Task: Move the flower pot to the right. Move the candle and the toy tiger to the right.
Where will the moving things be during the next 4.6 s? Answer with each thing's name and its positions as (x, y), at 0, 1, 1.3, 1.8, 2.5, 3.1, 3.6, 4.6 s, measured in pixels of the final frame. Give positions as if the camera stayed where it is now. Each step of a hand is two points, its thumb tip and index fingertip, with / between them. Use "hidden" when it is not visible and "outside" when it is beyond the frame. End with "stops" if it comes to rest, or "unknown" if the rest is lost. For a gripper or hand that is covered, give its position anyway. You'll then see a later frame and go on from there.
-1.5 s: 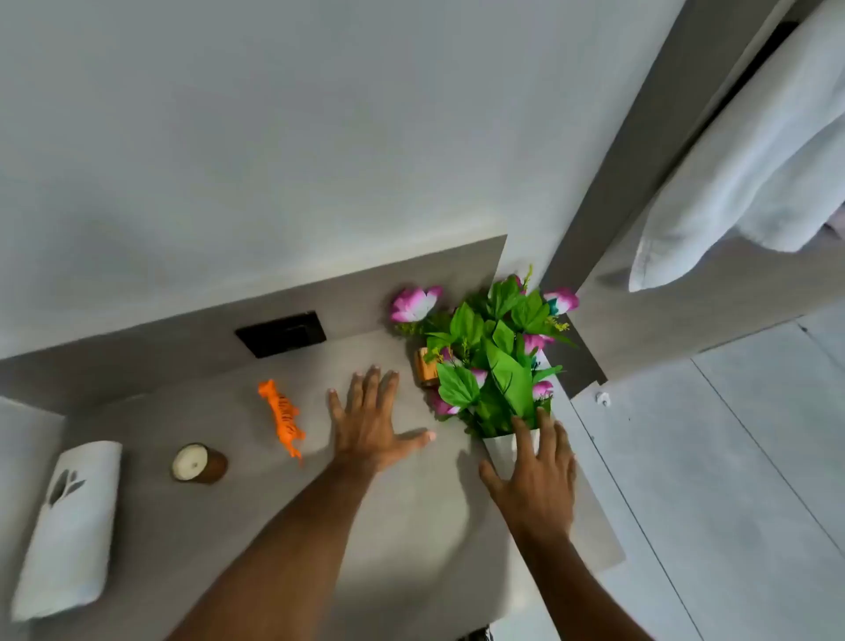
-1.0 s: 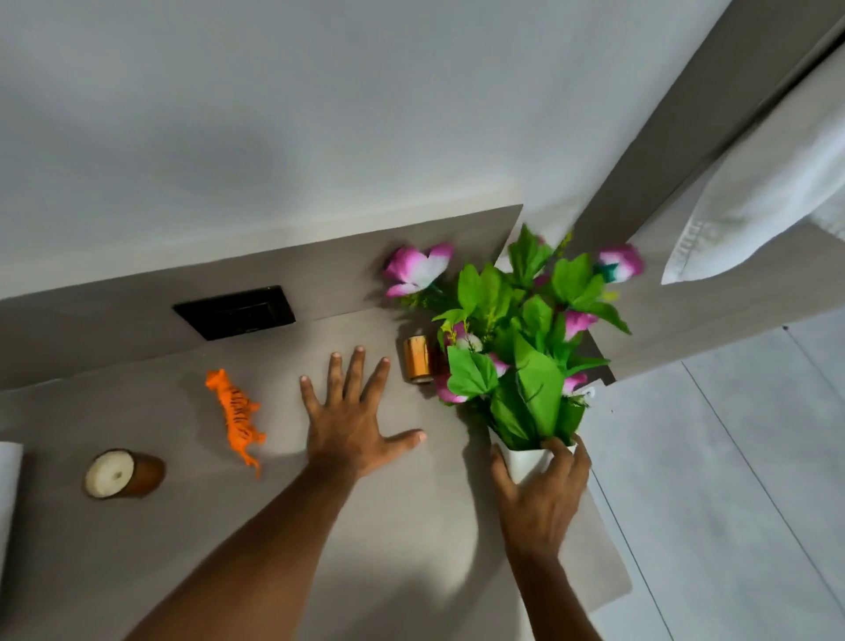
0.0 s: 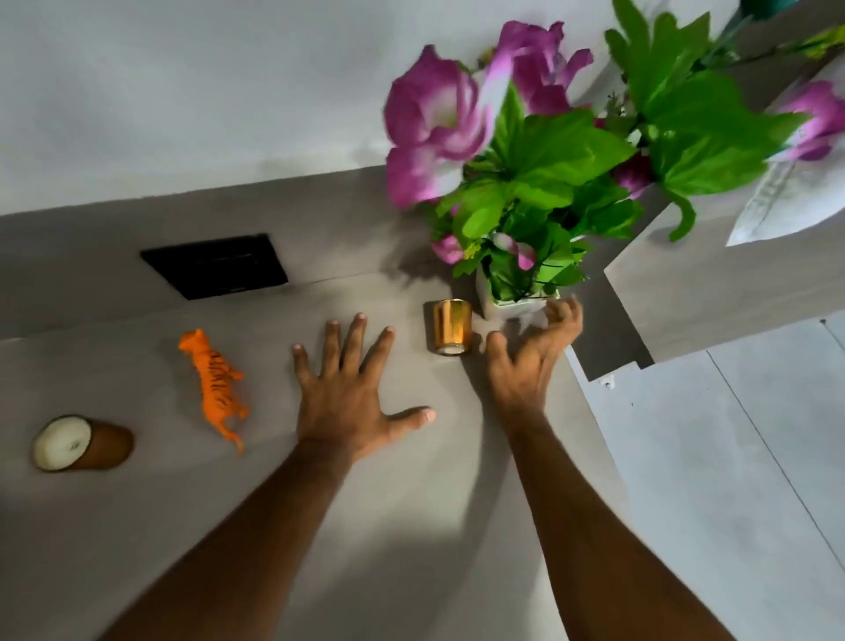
small gold candle: (452, 326) (450, 323) (449, 321) (343, 310) (306, 299) stops
orange toy tiger: (215, 385) (215, 385) (215, 385) (215, 385) (215, 385) (219, 397) (374, 332) (392, 308)
left hand: (430, 407)/(385, 328) (410, 420)/(370, 349) (403, 425)/(364, 356) (361, 509)/(331, 432) (350, 513)/(323, 450) (353, 515)/(325, 437) (352, 515)/(324, 440) (140, 490)/(45, 493)
right hand: (495, 335)/(551, 293) (452, 315)/(496, 327) (448, 316)/(481, 323) (324, 325)/(361, 296) (292, 423)/(244, 377) (233, 402)/(233, 379) (364, 337)/(391, 358) (182, 482)/(210, 395)

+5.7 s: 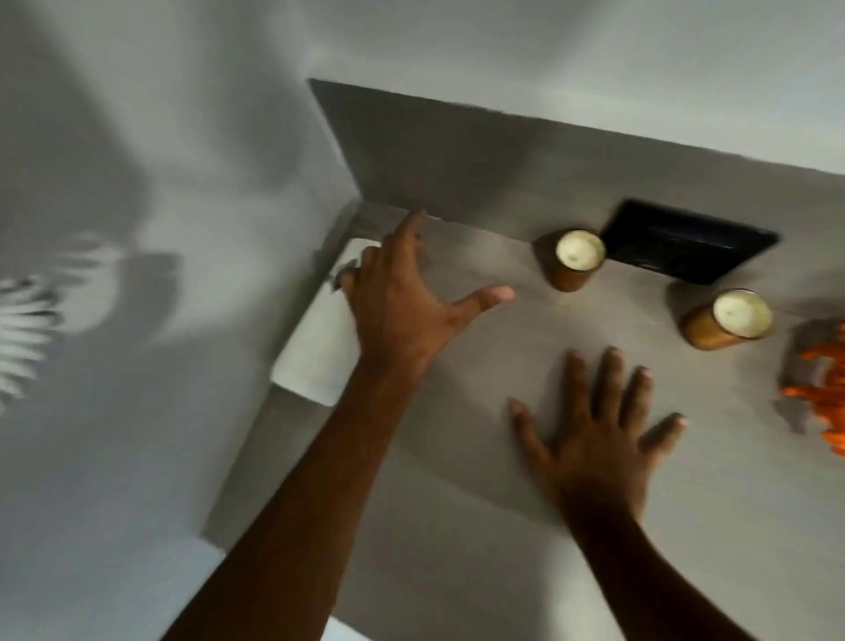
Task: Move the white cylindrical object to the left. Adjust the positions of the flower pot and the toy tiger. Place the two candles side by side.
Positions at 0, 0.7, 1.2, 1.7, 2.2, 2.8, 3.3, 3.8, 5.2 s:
small gold candle: (727, 320) (727, 320) (727, 320) (727, 320) (727, 320) (727, 320) (727, 320) (727, 320) (741, 305)
orange toy tiger: (832, 390) (832, 390) (832, 390) (832, 390) (832, 390) (832, 390) (832, 390) outside outside
white cylindrical dispenser with leaf logo: (323, 333) (362, 209) (351, 223) stops
left hand: (509, 284)/(412, 214) (422, 234)/(332, 201) (437, 272)/(353, 273) (785, 592)/(784, 575) outside outside (736, 453)/(678, 363) (737, 457)/(683, 358) (621, 289)/(577, 262)
right hand: (522, 405)/(576, 360) (525, 403)/(585, 358) (532, 404)/(588, 360) outside outside outside outside outside (699, 309)/(772, 289)

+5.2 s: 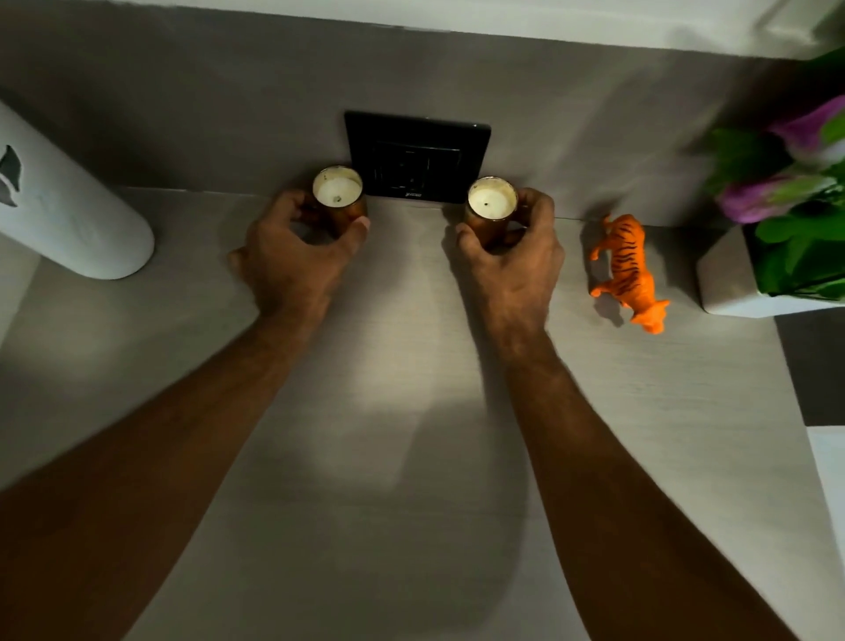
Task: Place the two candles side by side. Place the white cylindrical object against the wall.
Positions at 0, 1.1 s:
small gold candle: (490, 210) (469, 204)
white cylindrical dispenser with leaf logo: (55, 205) (39, 127)
left hand: (373, 216)/(328, 199) (99, 172)/outside
right hand: (458, 224)/(511, 191) (173, 302)/(211, 238)

